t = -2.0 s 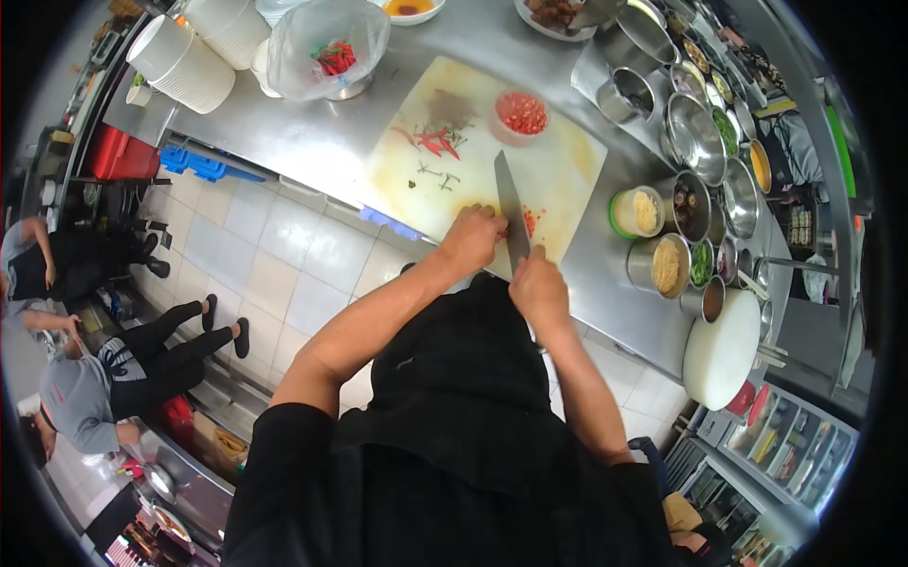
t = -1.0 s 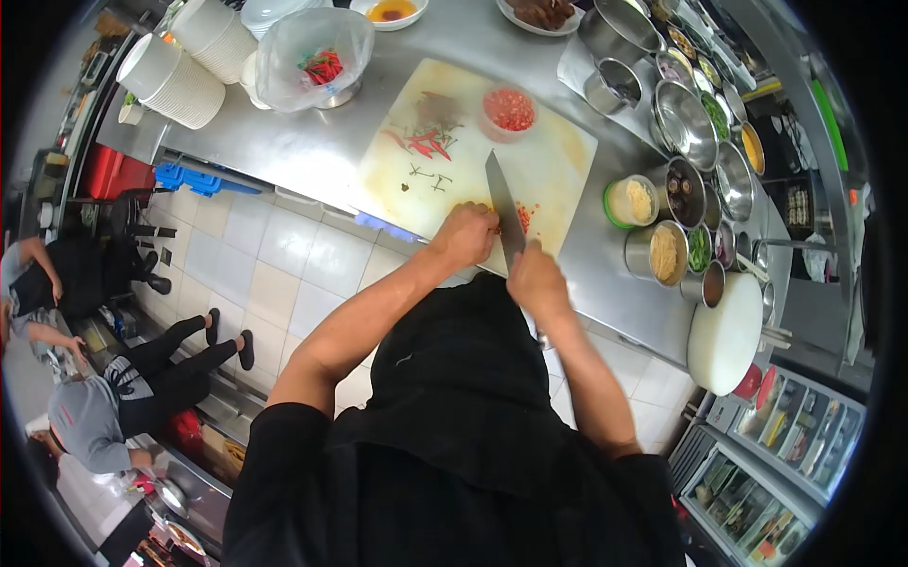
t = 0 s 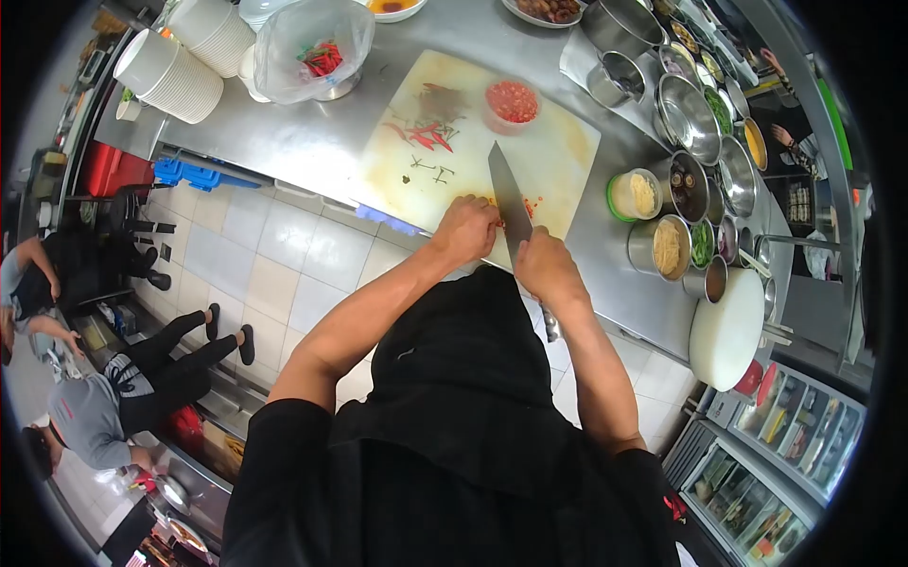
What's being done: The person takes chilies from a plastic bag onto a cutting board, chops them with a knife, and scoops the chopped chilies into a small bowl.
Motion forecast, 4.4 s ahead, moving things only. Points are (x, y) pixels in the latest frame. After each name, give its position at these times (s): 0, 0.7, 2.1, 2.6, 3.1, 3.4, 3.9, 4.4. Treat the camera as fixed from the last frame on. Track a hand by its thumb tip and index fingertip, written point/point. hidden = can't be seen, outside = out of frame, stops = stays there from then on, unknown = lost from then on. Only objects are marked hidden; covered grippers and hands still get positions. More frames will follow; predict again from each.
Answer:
red chili pepper: hidden hidden (444, 138) (491, 218) (492, 221) (496, 220) stops
left hand: (490, 221)/(489, 222) (489, 220)/(488, 221) (433, 138)/(437, 135) (493, 217)/(493, 210) (484, 217)/(488, 214) (487, 219)/(493, 218) stops

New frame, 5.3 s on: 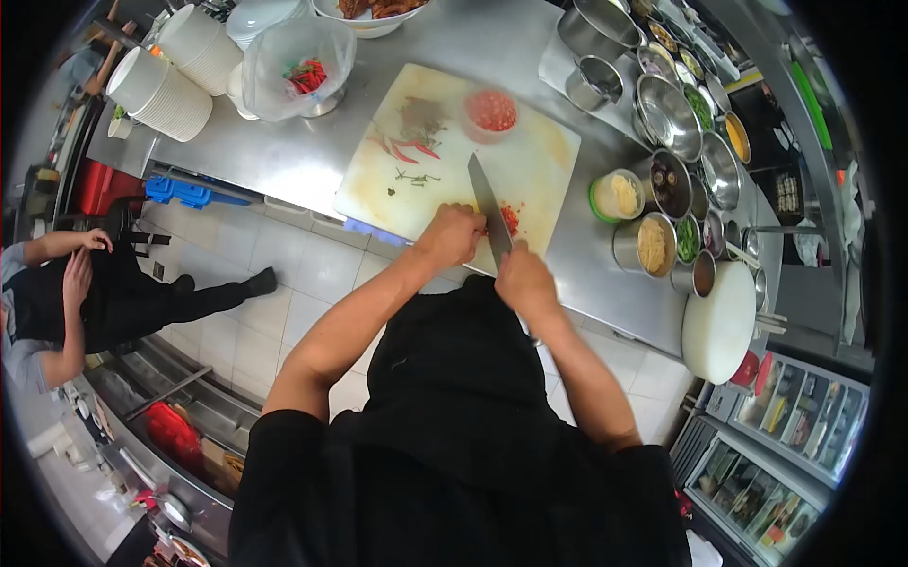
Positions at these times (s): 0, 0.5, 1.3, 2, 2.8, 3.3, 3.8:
small bunch of red chilies: hidden hidden hidden (417, 146) (417, 146) (425, 152) (459, 176)
left hand: (475, 226)/(479, 225) (477, 229)/(477, 229) (474, 230)/(478, 230) (475, 225)/(477, 225) (474, 228)/(475, 229) (423, 161)/(432, 152) (445, 183)/(447, 172)

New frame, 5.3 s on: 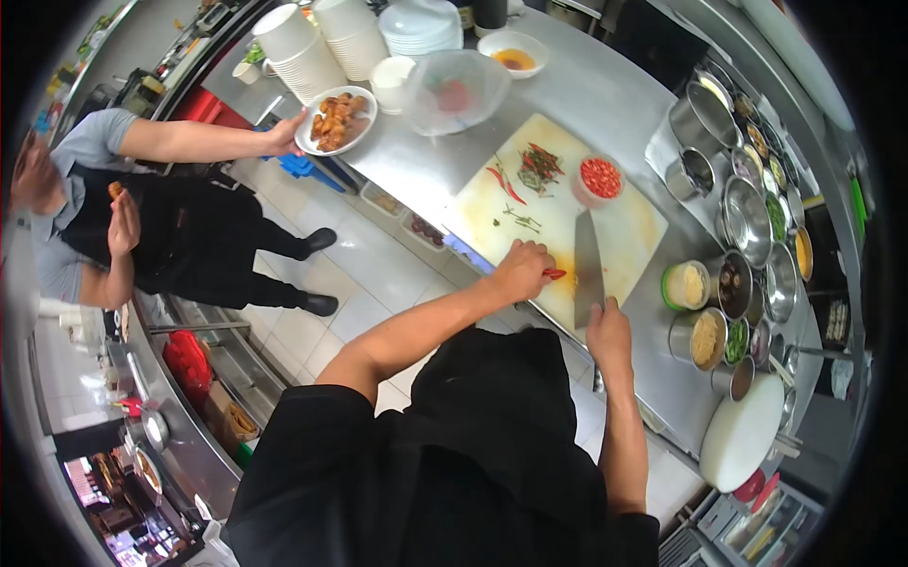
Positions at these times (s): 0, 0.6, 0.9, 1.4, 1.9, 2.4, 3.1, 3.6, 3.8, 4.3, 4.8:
small bunch of red chilies: (553, 274) (559, 283) (566, 286) (568, 284) (567, 284) (570, 284) (565, 283) stops
left hand: (547, 278)/(550, 270) (549, 287)/(555, 281) (551, 284)/(560, 279) (556, 284)/(563, 277) (550, 286)/(564, 277) (551, 286)/(565, 279) (556, 287)/(564, 279) (554, 281)/(559, 270) (551, 285)/(560, 276) stops
right hand: (597, 302)/(603, 305) (589, 306)/(597, 303) (590, 310)/(599, 303) (587, 306)/(596, 307) (581, 310)/(591, 309) (590, 303)/(596, 307) (585, 309)/(594, 308) (587, 306)/(596, 306) (579, 308)/(590, 304) (587, 308)/(598, 301) (588, 315)/(594, 308)

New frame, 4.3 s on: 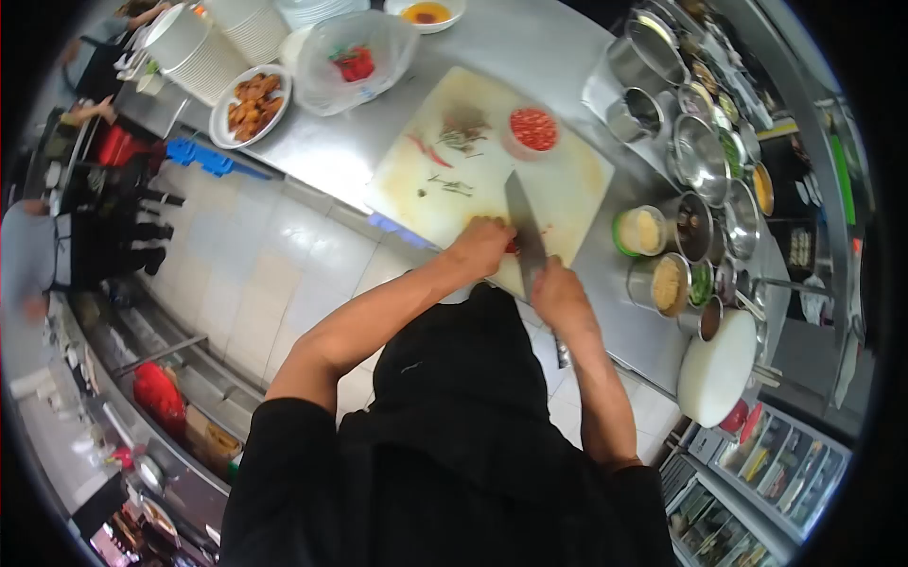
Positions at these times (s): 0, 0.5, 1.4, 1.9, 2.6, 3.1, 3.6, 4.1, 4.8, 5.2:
right hand: (535, 274)/(546, 263) (538, 280)/(543, 271) (534, 270)/(544, 270) (535, 268)/(546, 265) (523, 275)/(534, 274) (524, 281)/(536, 281) (539, 273)/(547, 272) stops

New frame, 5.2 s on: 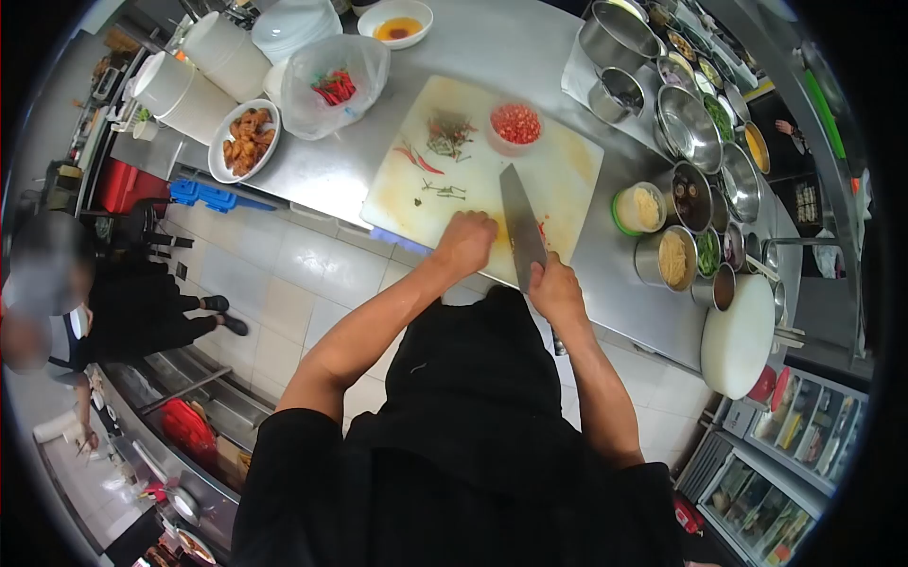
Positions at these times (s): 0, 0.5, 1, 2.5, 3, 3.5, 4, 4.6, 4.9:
pair of red chilies: (417, 157) (429, 165) (494, 231) (499, 233) (502, 237) stops
left hand: (487, 235)/(489, 234) (420, 163)/(428, 156) (480, 218)/(483, 215) (491, 236)/(497, 223) (491, 237)/(497, 231) stops

